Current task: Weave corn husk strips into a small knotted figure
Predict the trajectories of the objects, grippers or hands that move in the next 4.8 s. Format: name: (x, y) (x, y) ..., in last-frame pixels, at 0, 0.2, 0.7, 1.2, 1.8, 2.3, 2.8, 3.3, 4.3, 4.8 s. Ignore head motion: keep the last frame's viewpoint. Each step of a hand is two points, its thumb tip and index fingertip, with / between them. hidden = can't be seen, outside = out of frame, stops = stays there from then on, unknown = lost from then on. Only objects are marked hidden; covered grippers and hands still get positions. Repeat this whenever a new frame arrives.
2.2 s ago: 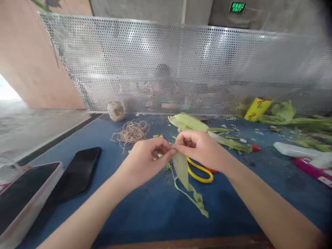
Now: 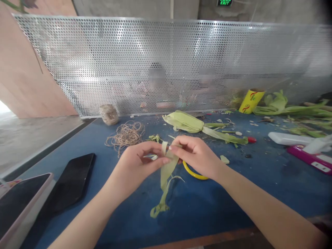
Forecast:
wide pale green corn husk strip: (168, 169) (169, 170) (176, 179) (176, 181) (175, 181) (176, 182) (170, 167) (169, 167) (170, 160) (181, 140)
left hand: (169, 159)/(167, 156) (168, 154)/(169, 149) (166, 161)/(169, 168) (165, 164)/(167, 171) (166, 165)/(168, 171) (164, 165)/(168, 169) (171, 158)/(166, 155) (166, 159)/(165, 157) (159, 153)/(157, 151) (161, 147)/(157, 148)
right hand: (169, 148)/(174, 157) (170, 150)/(173, 160) (174, 160)/(185, 167) (174, 162)/(184, 169) (175, 162)/(185, 169) (176, 166)/(186, 170) (174, 151)/(180, 161) (174, 155)/(178, 163) (170, 158)/(177, 158) (188, 127)/(189, 129)

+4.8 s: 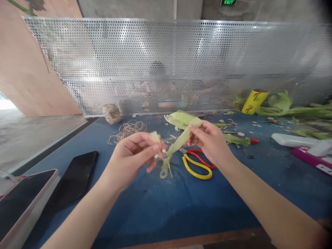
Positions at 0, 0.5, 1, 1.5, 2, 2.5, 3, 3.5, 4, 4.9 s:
wide pale green corn husk strip: (182, 140) (189, 135) (220, 118) (172, 146) (180, 142) (187, 139) (166, 157) (169, 165) (170, 166) (173, 170)
narrow torn corn husk strip: (158, 145) (166, 156) (165, 164) (165, 164) (165, 164) (165, 164) (165, 164) hidden hidden hidden
left hand: (162, 145)/(159, 147) (173, 159)/(172, 152) (166, 148)/(172, 152) (159, 142)/(166, 135) (157, 140)/(159, 136) (163, 144)/(167, 138) (159, 146)/(164, 143) (165, 154)/(174, 153) (168, 154)/(176, 155) (168, 155)/(169, 138)
right hand: (190, 126)/(190, 129) (195, 121)/(195, 121) (214, 111)/(218, 111) (165, 159)/(169, 157) unknown

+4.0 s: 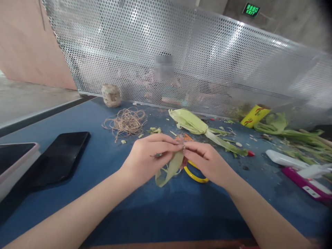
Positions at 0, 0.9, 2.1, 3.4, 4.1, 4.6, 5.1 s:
wide pale green corn husk strip: (175, 164) (177, 168) (178, 173) (175, 170) stops
left hand: (175, 150)/(183, 153) (175, 151)/(179, 133) (178, 153)/(185, 142) (177, 154)/(179, 147) (180, 154)/(179, 146) stops
right hand: (182, 151)/(177, 162) (179, 153)/(178, 161) (180, 150)/(183, 162) (181, 151)/(181, 162) stops

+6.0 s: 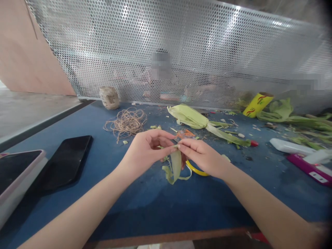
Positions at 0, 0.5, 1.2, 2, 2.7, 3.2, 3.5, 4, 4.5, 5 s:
wide pale green corn husk strip: (176, 163) (178, 163) (176, 161) (178, 161) (177, 162) (175, 160) (176, 161) (176, 156) (177, 155) (177, 152)
left hand: (178, 149)/(175, 141) (179, 149)/(178, 144) (180, 148)/(181, 147) (178, 148)/(182, 145) (179, 156)/(182, 145) (179, 154)/(179, 144) (180, 156)/(181, 145) (179, 152)/(177, 140) (178, 152)/(176, 139) (178, 148)/(176, 138)

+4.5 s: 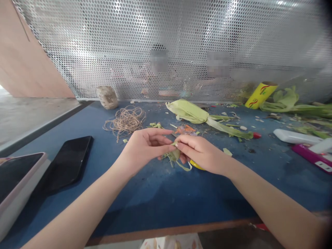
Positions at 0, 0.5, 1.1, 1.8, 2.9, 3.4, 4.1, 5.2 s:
wide pale green corn husk strip: (175, 151) (176, 148) (174, 147) (174, 147) (174, 144) (170, 139) (170, 128) (159, 123)
red and yellow handled scissors: (195, 164) (195, 164) (195, 164) (195, 164) (195, 164) (195, 164) (190, 147) (193, 133)
left hand: (176, 148)/(174, 135) (176, 144)/(175, 134) (176, 149)/(174, 134) (176, 148)/(174, 135) (170, 147)/(174, 134) (168, 138)/(170, 131) (161, 133)/(166, 129) (149, 124)/(157, 123)
right hand: (176, 146)/(177, 156) (178, 144)/(180, 152) (175, 147)/(178, 153) (175, 147)/(179, 153) (174, 150)/(178, 145) (180, 140)/(178, 142) (198, 154)/(194, 142) (191, 142)/(199, 132)

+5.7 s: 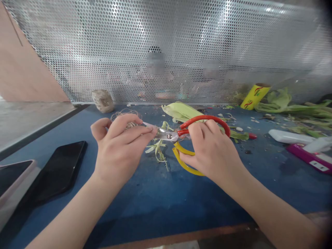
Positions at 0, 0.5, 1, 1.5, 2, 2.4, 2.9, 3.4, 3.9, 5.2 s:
wide pale green corn husk strip: (157, 130) (154, 128) (139, 120) (133, 123) (123, 113) (140, 128) (159, 146) (161, 150) (164, 147) (167, 149)
red and yellow handled scissors: (186, 139) (183, 139) (186, 150) (180, 159) (180, 159) (180, 159) (180, 159) (180, 159) (180, 159) (186, 158)
bunch of thin husk trimmings: hidden hidden (142, 152) (130, 152) (147, 127) (230, 101) hidden hidden hidden hidden
left hand: (146, 133)/(156, 133) (142, 132)/(151, 128) (135, 124)/(136, 122) (130, 126)/(130, 123) (121, 117)/(120, 117) (136, 128)/(136, 130) (159, 151)/(160, 138) (161, 151)/(161, 133) (159, 149)/(160, 145) (110, 137)/(101, 145)
right hand: (184, 145)/(191, 140) (182, 147)/(187, 140) (187, 147)/(191, 144) (130, 155)/(133, 151) (150, 123)/(149, 124) (223, 104)/(222, 103) (163, 150)/(159, 148) (167, 151)/(164, 152) (167, 148)/(166, 149) (186, 147)/(188, 146)

